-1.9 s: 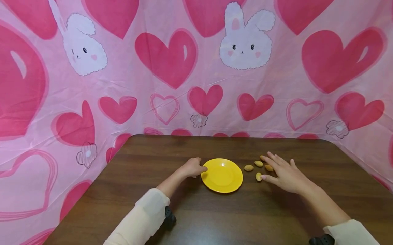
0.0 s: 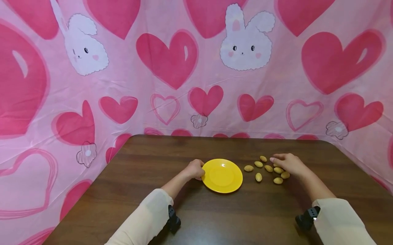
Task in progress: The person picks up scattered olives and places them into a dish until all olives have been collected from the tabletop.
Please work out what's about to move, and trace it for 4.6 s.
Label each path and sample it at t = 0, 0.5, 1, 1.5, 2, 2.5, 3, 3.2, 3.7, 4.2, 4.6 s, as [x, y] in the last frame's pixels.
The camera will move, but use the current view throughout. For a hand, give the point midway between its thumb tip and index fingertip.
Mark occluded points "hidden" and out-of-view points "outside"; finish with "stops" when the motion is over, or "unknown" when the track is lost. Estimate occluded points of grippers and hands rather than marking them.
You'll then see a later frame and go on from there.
yellow-green olive: [276, 165] [276, 165] [277, 163] [275, 164] [275, 165] [272, 158] [269, 153] [266, 151] [255, 150] [244, 151] [233, 155]
right hand: [273, 159] [278, 160] [280, 164] [279, 166] [279, 166] [275, 160] [272, 154] [270, 152] [258, 150] [246, 152] [235, 156]

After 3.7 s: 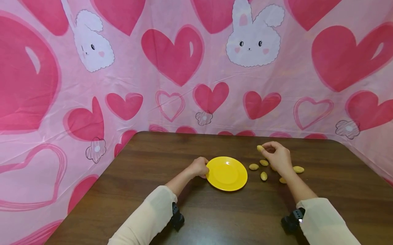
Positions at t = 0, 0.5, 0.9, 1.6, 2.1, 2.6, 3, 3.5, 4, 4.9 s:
yellow-green olive: [260, 148] [249, 149] [238, 153] [228, 161] stops
right hand: [264, 149] [251, 150] [240, 154] [228, 162] [227, 165] [227, 165] [228, 165] [231, 163] [238, 158] [259, 147]

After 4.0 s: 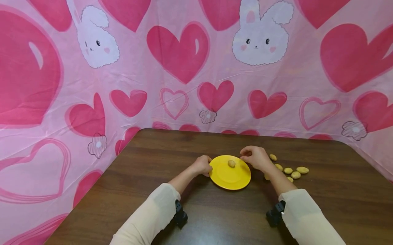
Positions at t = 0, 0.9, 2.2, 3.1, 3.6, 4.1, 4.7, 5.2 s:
yellow-green olive: [273, 157] hidden [272, 157] [272, 157] [272, 156] [270, 153] [260, 150] [250, 151]
right hand: [242, 157] [264, 147] [276, 156] [277, 160] [277, 159] [274, 155] [264, 152] [254, 153]

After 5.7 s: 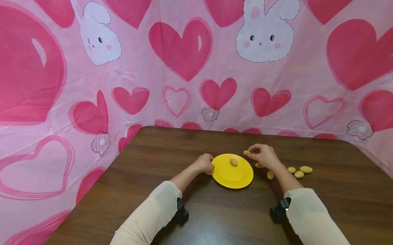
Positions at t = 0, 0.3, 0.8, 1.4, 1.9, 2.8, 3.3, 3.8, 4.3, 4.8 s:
yellow-green olive: [247, 153] [244, 157] [241, 160] [240, 161] stops
right hand: [250, 154] [247, 158] [244, 162] [243, 163] [242, 163] [240, 165] [240, 165] [242, 163] [247, 157] [254, 154]

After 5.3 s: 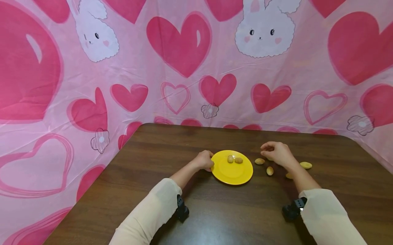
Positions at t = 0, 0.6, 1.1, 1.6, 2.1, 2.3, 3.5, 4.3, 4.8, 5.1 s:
yellow-green olive: [271, 157] [271, 157] [270, 157] [270, 157] [270, 157] [269, 157] [262, 155] [256, 155] [251, 157] [248, 160]
right hand: [263, 152] [272, 155] [274, 158] [273, 159] [272, 159] [272, 159] [265, 156] [259, 156] [254, 159] [250, 161]

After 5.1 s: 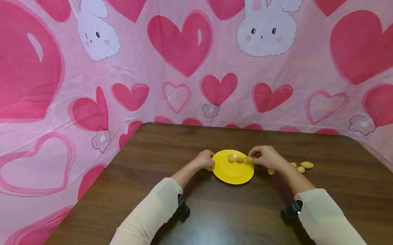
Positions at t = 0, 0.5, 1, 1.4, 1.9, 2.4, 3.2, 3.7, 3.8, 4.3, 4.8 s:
yellow-green olive: [249, 159] [246, 162] [243, 162] stops
right hand: [251, 161] [247, 163] [244, 164] [243, 163] [242, 163] [243, 163] [251, 156] [265, 157] [267, 157] [282, 160] [296, 162]

